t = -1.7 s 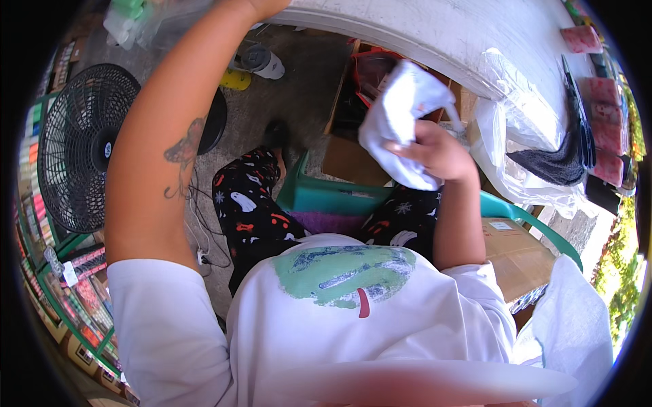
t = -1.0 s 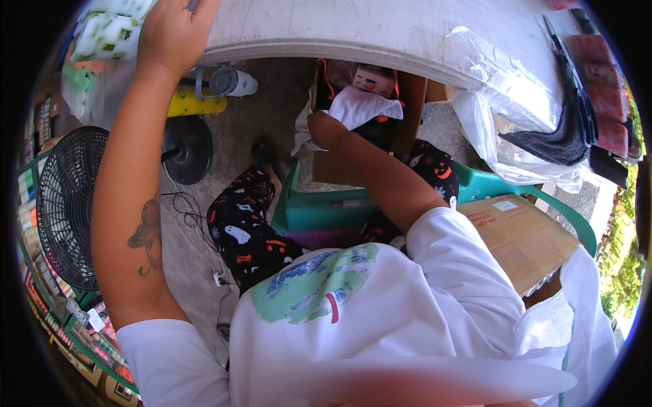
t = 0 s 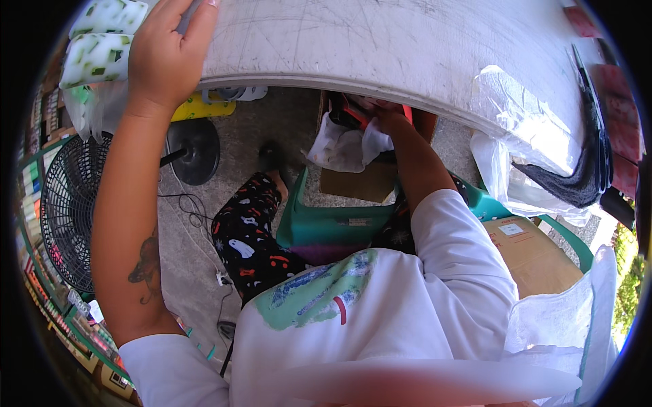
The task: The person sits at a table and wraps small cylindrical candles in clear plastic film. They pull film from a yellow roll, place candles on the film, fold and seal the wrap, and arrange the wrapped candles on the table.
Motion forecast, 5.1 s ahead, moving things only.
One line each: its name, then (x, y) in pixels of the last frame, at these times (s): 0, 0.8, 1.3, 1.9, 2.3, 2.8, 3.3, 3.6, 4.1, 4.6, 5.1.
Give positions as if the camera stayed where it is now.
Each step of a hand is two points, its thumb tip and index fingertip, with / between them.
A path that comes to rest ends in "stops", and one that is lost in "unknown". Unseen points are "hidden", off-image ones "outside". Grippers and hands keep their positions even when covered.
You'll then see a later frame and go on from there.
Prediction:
brown cookie packet: hidden hidden hidden hidden hidden hidden (373, 102) (374, 164) (344, 334) (363, 360) (375, 373)
left hand: (204, 1)/outside (207, 1)/outside outside (191, 3)/outside unknown
right hand: (374, 112)/(368, 98) (367, 105)/(368, 90) (323, 108)/(324, 91) (357, 91)/(364, 79) (357, 92)/(366, 81) (359, 92)/(369, 81) (368, 106)/(380, 93) (373, 162)/(381, 142) (363, 306)/(365, 293) (377, 319)/(380, 312) (416, 315)/(401, 297)

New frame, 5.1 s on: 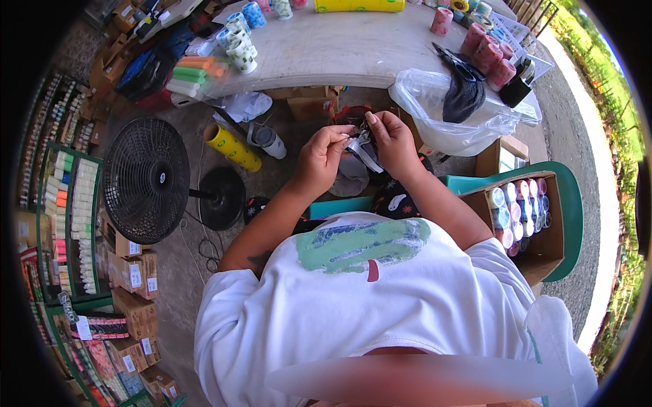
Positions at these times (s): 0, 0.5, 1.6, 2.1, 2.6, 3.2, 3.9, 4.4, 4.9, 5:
white cloth: (348, 178) (348, 178) (348, 178) (348, 178) (348, 178) (348, 178) (348, 168) (348, 126) (328, 133) (328, 133)
brown cookie packet: (360, 144) (348, 132) (389, 231) (395, 237) (325, 98) (330, 47) stops
left hand: (344, 139)/(344, 139) (315, 127)/(318, 128) (335, 305)/(282, 281) (327, 326)/(273, 303) (293, 104)/(290, 94) (279, 190)/(272, 183) (364, 176)/(358, 178) (345, 135)/(342, 117) (273, 184)/(259, 180) (273, 184)/(260, 179)
right hand: (368, 115)/(365, 126) (392, 111)/(379, 117) (427, 279)/(422, 249) (429, 292)/(413, 269) (357, 106)/(347, 88) (343, 57)/(342, 37) (371, 59)/(384, 34) (382, 50)/(397, 33) stops

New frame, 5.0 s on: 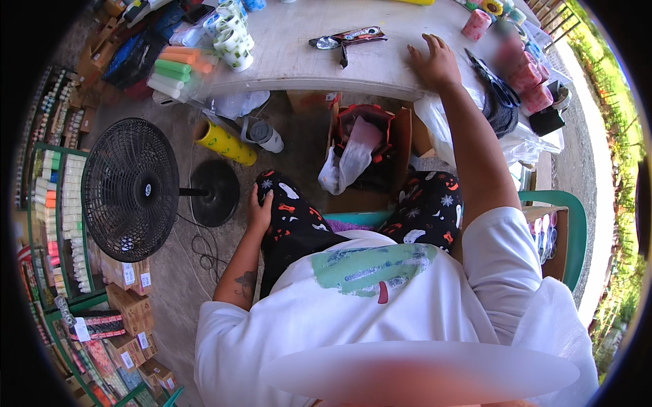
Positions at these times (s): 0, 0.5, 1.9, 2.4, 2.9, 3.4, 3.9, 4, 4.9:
left hand: (270, 191)/(255, 183) (279, 188)/(265, 180) (285, 188)/(272, 182) (287, 186)/(272, 178) (336, 209)/(334, 189) (354, 237)/(353, 231) (353, 190)/(350, 187) (355, 184)/(352, 179) (307, 141)/(331, 107)
right hand: (411, 46)/(427, 32) (418, 43)/(433, 34) (430, 53)/(441, 47) (428, 54)/(440, 49) (423, 55)/(437, 47) (432, 81)/(437, 60) (433, 91)/(437, 72) (433, 88)/(437, 69) (425, 72)/(433, 54)

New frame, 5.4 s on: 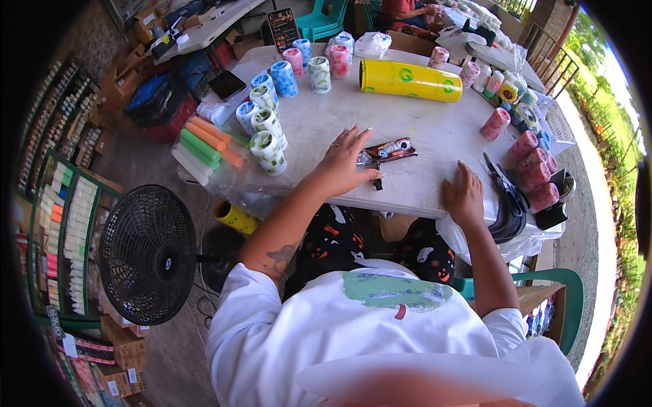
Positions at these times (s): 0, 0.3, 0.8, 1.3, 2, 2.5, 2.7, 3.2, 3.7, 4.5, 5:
brown cookie packet: (387, 152) (393, 151) (321, 113) (310, 130) stops
yellow roll of plastic film: (411, 80) (411, 80) (411, 80) (411, 80) (410, 102) (412, 136) (411, 137) (409, 135) (412, 139) (409, 139) (409, 133)
left hand: (375, 170)/(366, 129) (383, 168)/(378, 143) (341, 145)/(329, 114) (368, 138)/(350, 106) (355, 88)/(358, 95) (346, 122)/(353, 126) (349, 122)/(350, 124) (460, 127)/(459, 119) (453, 134)/(452, 126) (412, 115)/(410, 111) (398, 108)/(394, 103)
right hand: (448, 183)/(461, 162) (449, 182)/(464, 164) (454, 181)/(466, 167) (487, 165)/(495, 158) (452, 118)/(464, 96) (460, 147)/(454, 133) (462, 143)/(456, 131) (463, 140)/(463, 129) (459, 136)/(460, 126) (463, 125)/(465, 125) (465, 122)/(466, 119)

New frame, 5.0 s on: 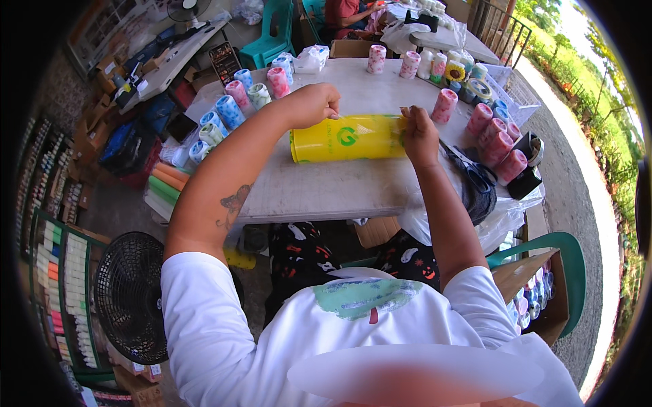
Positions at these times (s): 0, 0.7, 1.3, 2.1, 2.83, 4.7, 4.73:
yellow roll of plastic film: (348, 138) (352, 129) (359, 82) (377, 148) (377, 148) (364, 95) (363, 93)
left hand: (336, 116)/(332, 113) (329, 105)/(327, 103) (323, 25)/(323, 25) (326, 206)/(331, 198) (331, 245)/(337, 227) (422, 239)/(437, 229) (422, 239)/(437, 229)
right hand: (410, 113)/(410, 110) (409, 105)/(411, 102) (415, 28)/(413, 29) (442, 202)/(440, 196) (395, 259)/(384, 245) (354, 78)/(363, 73) (352, 75)/(362, 72)

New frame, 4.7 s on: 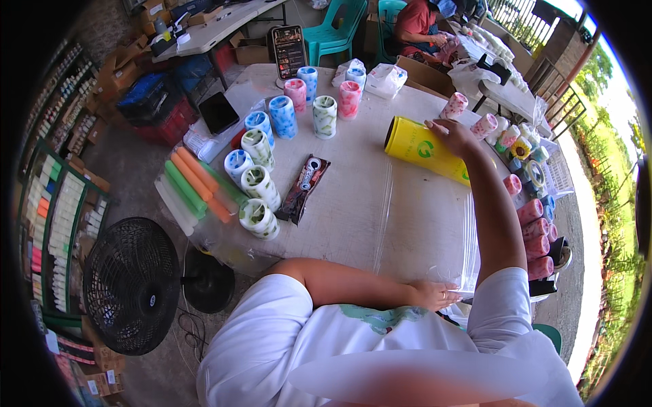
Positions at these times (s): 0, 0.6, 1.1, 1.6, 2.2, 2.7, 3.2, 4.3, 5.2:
green-speckled white candle: (325, 117) (323, 116) (427, 190) (437, 191) stops
blue-speckled white candle: (239, 166) (239, 166) (239, 166) (239, 166) (239, 166) (232, 168) (380, 100) (443, 212) (443, 212)
pink-speckled white candle: (454, 106) (454, 106) (454, 106) (454, 106) (454, 106) (454, 106) hidden (453, 109) (432, 231)
left hand: (437, 306)/(453, 300) (440, 308)/(453, 301) (438, 312)/(456, 302) (452, 306)/(466, 300) unknown
right hand: (428, 122)/(434, 118) (311, 123)/(337, 94) (425, 207)/(420, 171) (327, 197)/(316, 162) (271, 213)/(263, 176) (223, 192)/(242, 157) (387, 113)/(393, 60) (436, 112)/(448, 104) (429, 242)/(434, 214)

